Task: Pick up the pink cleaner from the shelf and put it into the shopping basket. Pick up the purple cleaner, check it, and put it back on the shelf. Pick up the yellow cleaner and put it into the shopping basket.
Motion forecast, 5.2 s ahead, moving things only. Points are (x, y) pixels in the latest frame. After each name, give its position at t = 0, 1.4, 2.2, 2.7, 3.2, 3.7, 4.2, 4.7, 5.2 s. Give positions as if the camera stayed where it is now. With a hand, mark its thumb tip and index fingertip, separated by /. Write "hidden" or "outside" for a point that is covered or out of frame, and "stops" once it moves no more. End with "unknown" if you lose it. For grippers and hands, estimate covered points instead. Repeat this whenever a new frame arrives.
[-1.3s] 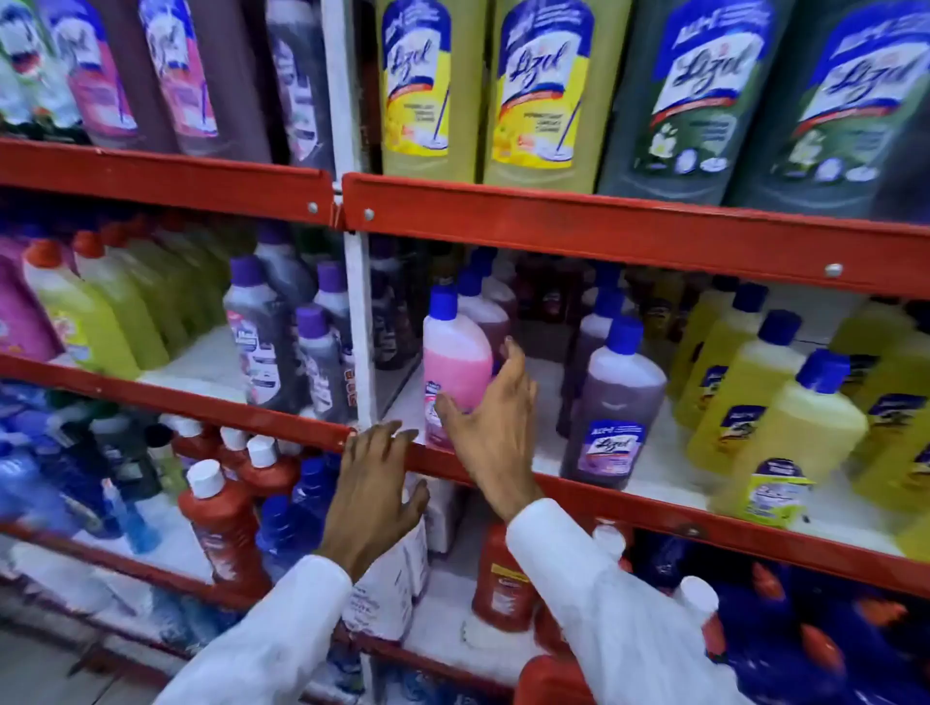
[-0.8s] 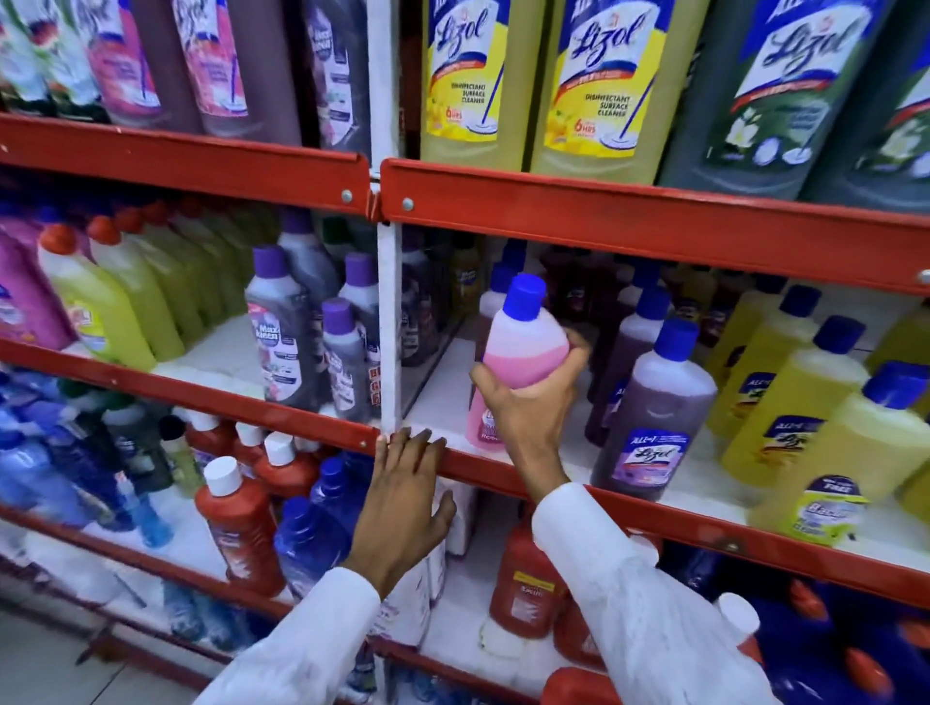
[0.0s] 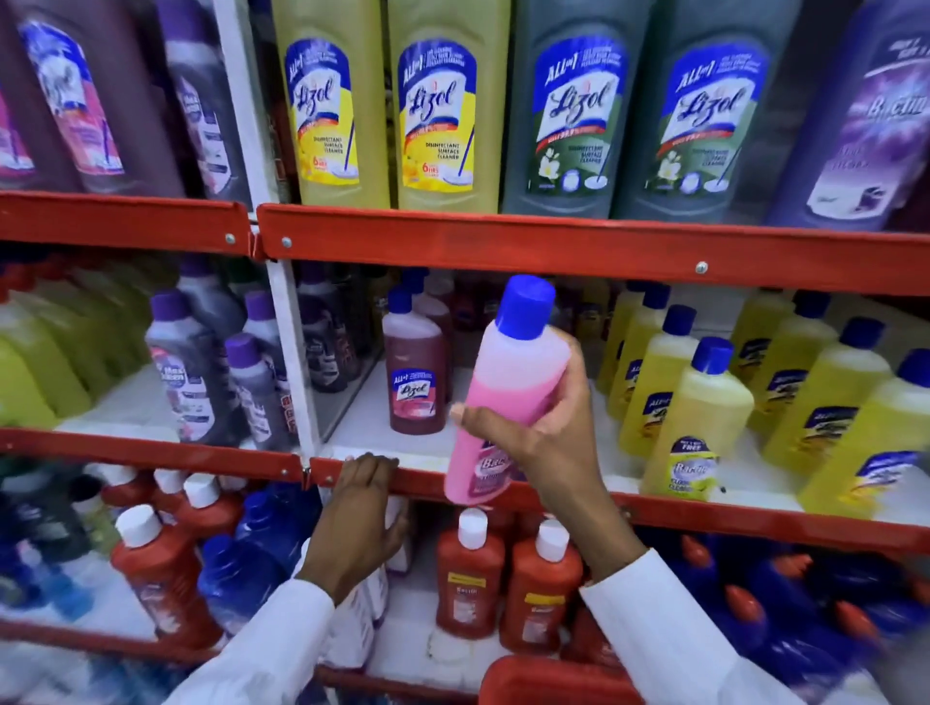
pink cleaner bottle with blue cap: (506, 395) outside stops
purple Lizol cleaner bottle: (541, 401) (541, 401) (541, 401) (578, 366) (596, 427) (570, 393) (540, 401) stops
left hand: (407, 512)/(395, 465) outside (468, 506)/(461, 454) (473, 503)/(469, 479) (467, 513)/(467, 490) (463, 506)/(464, 477) (465, 503)/(466, 480) (495, 503)/(488, 470) (605, 502)/(617, 483)
right hand: (457, 417)/(519, 339) outside (503, 435)/(574, 393) (545, 382)/(600, 329) (653, 427)/(567, 350) (524, 383)/(606, 350) (498, 393)/(568, 370) (578, 426)/(643, 398) (657, 422)/(723, 399)

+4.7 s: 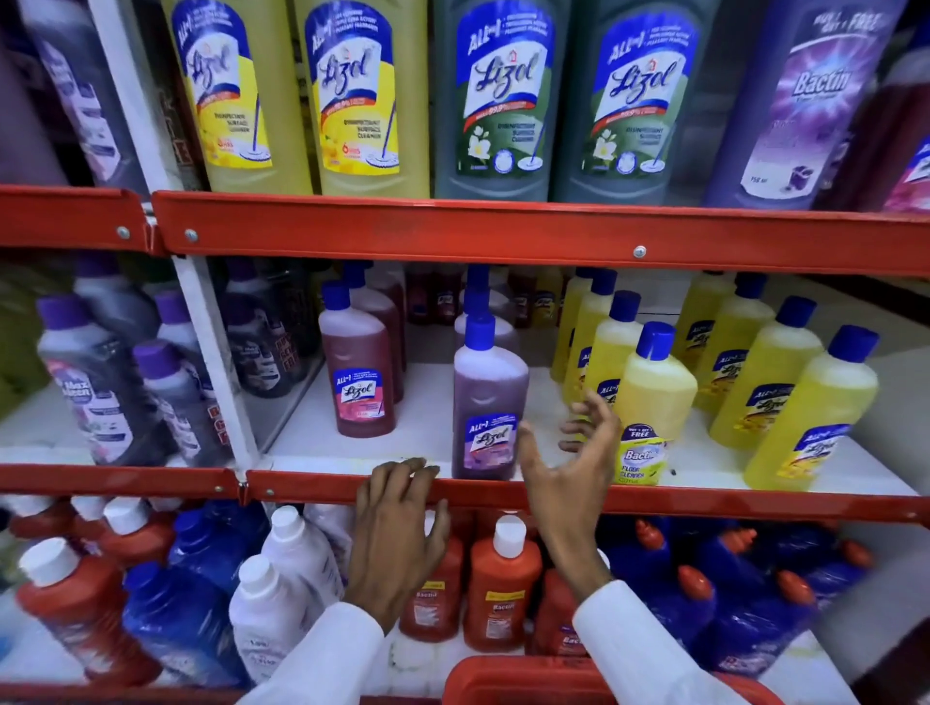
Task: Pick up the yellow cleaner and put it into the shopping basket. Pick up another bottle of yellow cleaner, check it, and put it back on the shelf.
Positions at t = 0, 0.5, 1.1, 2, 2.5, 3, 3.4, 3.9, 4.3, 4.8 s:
yellow Bactin cleaner bottle: (647, 408) (654, 403) (863, 433) (761, 574) outside outside outside hidden hidden hidden
yellow Lizol cleaner bottle: (814, 411) (814, 411) (814, 411) (814, 411) (814, 411) (814, 411) (814, 411) (824, 404) outside (885, 401)
left hand: (443, 508)/(436, 474) (555, 498)/(567, 477) (585, 497)/(590, 491) (745, 675)/(723, 607) outside outside (725, 534)/(727, 492) (680, 529)/(683, 479) stops
right hand: (523, 423)/(587, 390) (603, 413)/(667, 386) (850, 424)/(740, 349) (735, 596)/(758, 532) outside outside (824, 499)/(878, 466) (783, 420)/(847, 392) outside/(926, 352) (836, 400)/(916, 385)

